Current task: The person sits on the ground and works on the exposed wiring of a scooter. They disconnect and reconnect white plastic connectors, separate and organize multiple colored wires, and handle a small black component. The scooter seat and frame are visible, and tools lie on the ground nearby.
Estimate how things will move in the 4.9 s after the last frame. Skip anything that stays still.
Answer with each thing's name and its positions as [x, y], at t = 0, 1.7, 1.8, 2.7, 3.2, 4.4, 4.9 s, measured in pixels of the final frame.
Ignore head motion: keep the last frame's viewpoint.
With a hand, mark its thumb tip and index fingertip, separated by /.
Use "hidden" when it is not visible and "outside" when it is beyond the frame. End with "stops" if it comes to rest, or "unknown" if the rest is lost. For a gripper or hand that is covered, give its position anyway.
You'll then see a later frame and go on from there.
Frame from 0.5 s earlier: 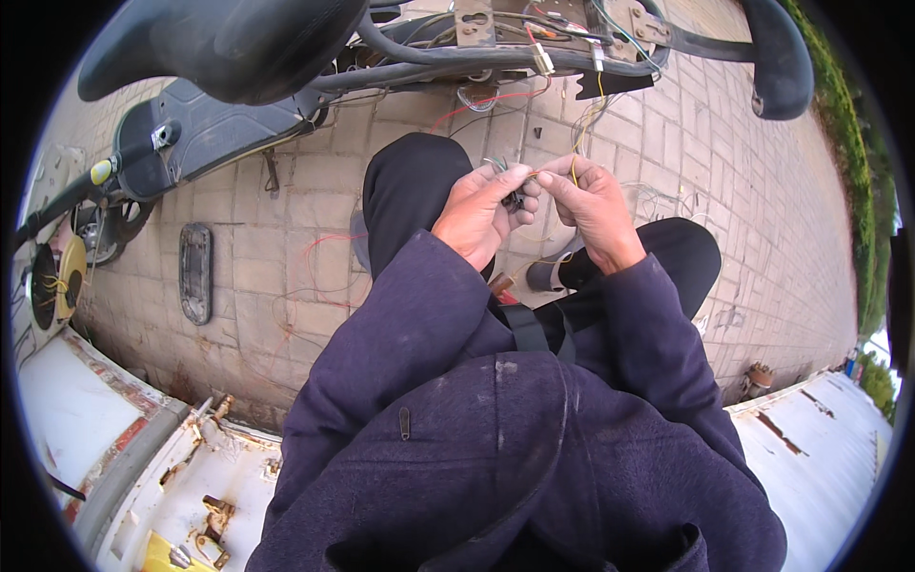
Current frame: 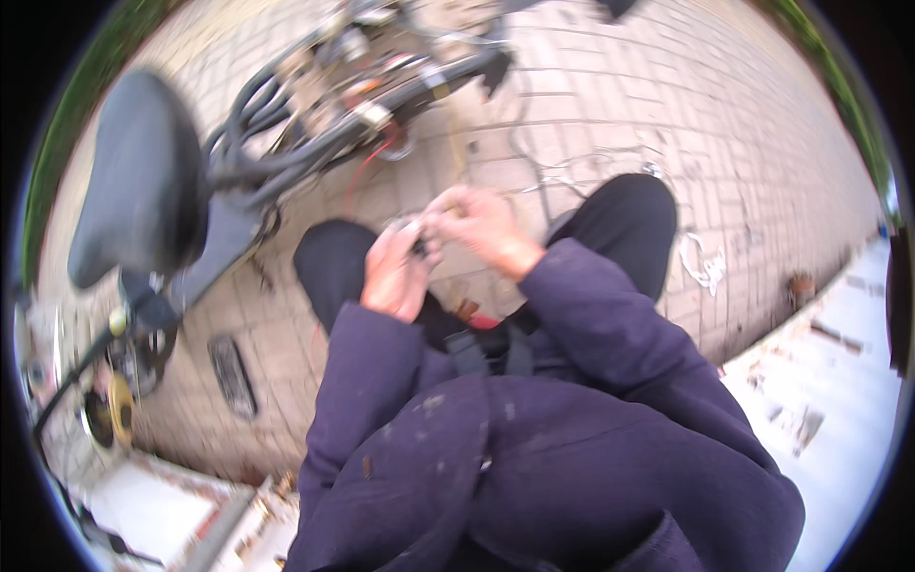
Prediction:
small black component with short wires: [420, 247] [434, 200] [435, 200] [464, 186] [485, 189] [490, 202] [485, 208]
long yellow wire: [457, 204] [472, 178] [469, 178] [471, 161] [474, 159] [480, 170] [475, 170]
left hand: [415, 224]/[421, 220] [427, 178]/[438, 175] [424, 177]/[438, 174] [430, 173]/[469, 167] [477, 177]/[481, 172] [491, 182]/[496, 183] [488, 186]/[491, 186]
right hand: [429, 217]/[429, 219] [522, 174]/[495, 184] [521, 173]/[494, 184] [475, 199]/[480, 198] [498, 186]/[501, 189] [508, 174]/[505, 172] [501, 175]/[506, 180]

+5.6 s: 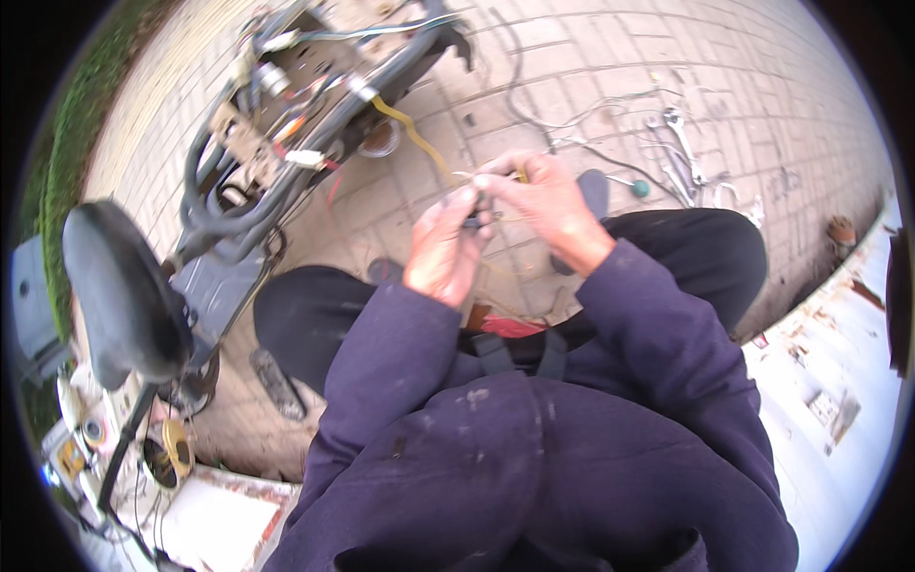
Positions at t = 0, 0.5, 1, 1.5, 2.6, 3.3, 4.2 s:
small black component with short wires: [470, 220] [466, 208] [454, 202] [441, 213] [451, 229] [462, 232] [456, 236]
left hand: [468, 192]/[475, 191] [422, 181]/[470, 174] [435, 189]/[455, 165] [424, 210]/[440, 162] [440, 225]/[453, 190] [460, 206]/[465, 204] [459, 210]/[461, 209]
right hand: [481, 180]/[478, 178] [498, 156]/[500, 151] [501, 154]/[502, 149] [498, 163]/[498, 156] [468, 201]/[468, 196] stops

